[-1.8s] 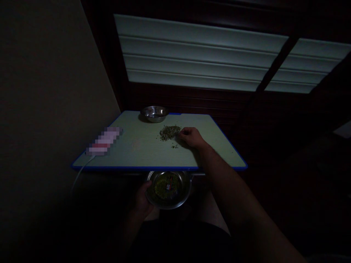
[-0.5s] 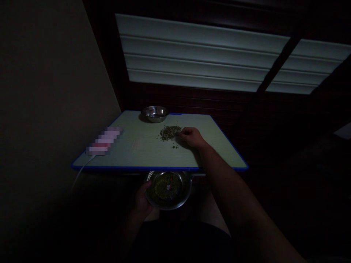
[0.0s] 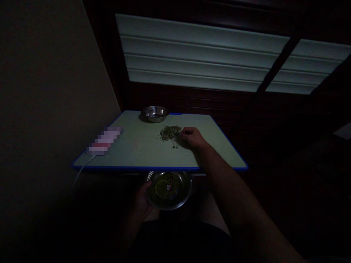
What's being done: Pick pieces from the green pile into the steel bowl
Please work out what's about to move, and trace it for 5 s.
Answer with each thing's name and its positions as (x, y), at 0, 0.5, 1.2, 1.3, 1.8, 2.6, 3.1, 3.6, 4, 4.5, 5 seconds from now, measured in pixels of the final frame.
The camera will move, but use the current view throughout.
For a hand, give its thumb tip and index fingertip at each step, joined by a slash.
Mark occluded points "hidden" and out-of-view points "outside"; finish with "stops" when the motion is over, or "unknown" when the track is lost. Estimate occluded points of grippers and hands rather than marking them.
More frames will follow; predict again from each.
clear plastic scraper: (178, 136) (176, 142) (188, 142) (188, 143) (175, 149) (165, 159) (162, 162) (165, 150) (184, 129) (186, 131) (184, 134)
small cluster of green beans: (175, 147) (174, 147) (175, 151) (175, 151) (175, 153) (163, 164) hidden hidden hidden hidden hidden
right hand: (180, 136)/(181, 137) (178, 142)/(179, 141) (192, 143)/(194, 143) (192, 144)/(194, 144) (178, 149)/(181, 149) (168, 160)/(172, 160) (166, 163)/(169, 163) (171, 150)/(174, 149) (187, 130)/(189, 127) (190, 132)/(188, 130) (189, 133)/(187, 133)

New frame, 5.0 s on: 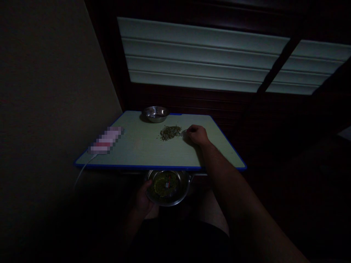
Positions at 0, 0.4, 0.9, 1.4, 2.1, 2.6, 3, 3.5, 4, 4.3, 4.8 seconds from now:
clear plastic scraper: (184, 134) (183, 132) (182, 133) (180, 135) (185, 137) (182, 141) stops
right hand: (189, 133)/(187, 133) (188, 133)/(185, 132) (185, 133)/(182, 132) (184, 135)/(182, 135) (188, 137)/(189, 137) (183, 144)/(187, 140) (188, 140)/(189, 139) (185, 139)/(187, 138) stops

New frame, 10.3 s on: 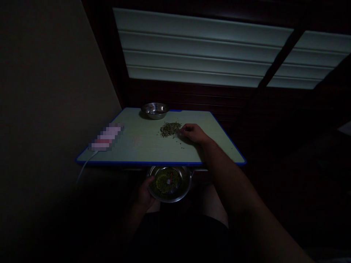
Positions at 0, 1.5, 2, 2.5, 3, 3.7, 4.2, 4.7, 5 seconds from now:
clear plastic scraper: (179, 133) (179, 134) (179, 133) (179, 132) (178, 133) (175, 137) (181, 136) (180, 145) (173, 150)
few scattered green beans: (181, 145) (181, 145) (181, 145) (181, 145) (181, 145) (181, 145) (181, 145) (179, 149) (173, 155)
right hand: (180, 132)/(181, 133) (179, 135)/(180, 134) (181, 135)/(180, 133) (181, 135)/(180, 132) (181, 136)/(179, 134) (178, 139)/(176, 136) (184, 137)/(185, 134) (180, 145)/(183, 142) (174, 151)/(177, 147)

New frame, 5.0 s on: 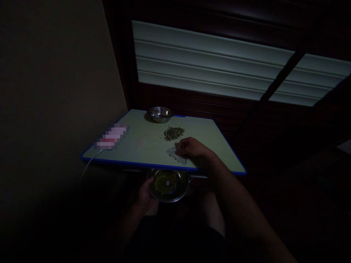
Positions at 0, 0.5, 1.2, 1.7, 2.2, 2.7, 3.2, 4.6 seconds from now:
clear plastic scraper: (175, 154) (171, 159) (168, 162) (168, 160) (185, 130) (185, 133) stops
few scattered green beans: (175, 159) (168, 162) hidden hidden hidden hidden hidden hidden
right hand: (176, 155)/(180, 151) (173, 159)/(176, 157) (173, 164)/(173, 160) (175, 162)/(174, 158) (187, 131)/(189, 128) (187, 133)/(187, 132) (188, 131)/(189, 132) (186, 133)/(186, 135)

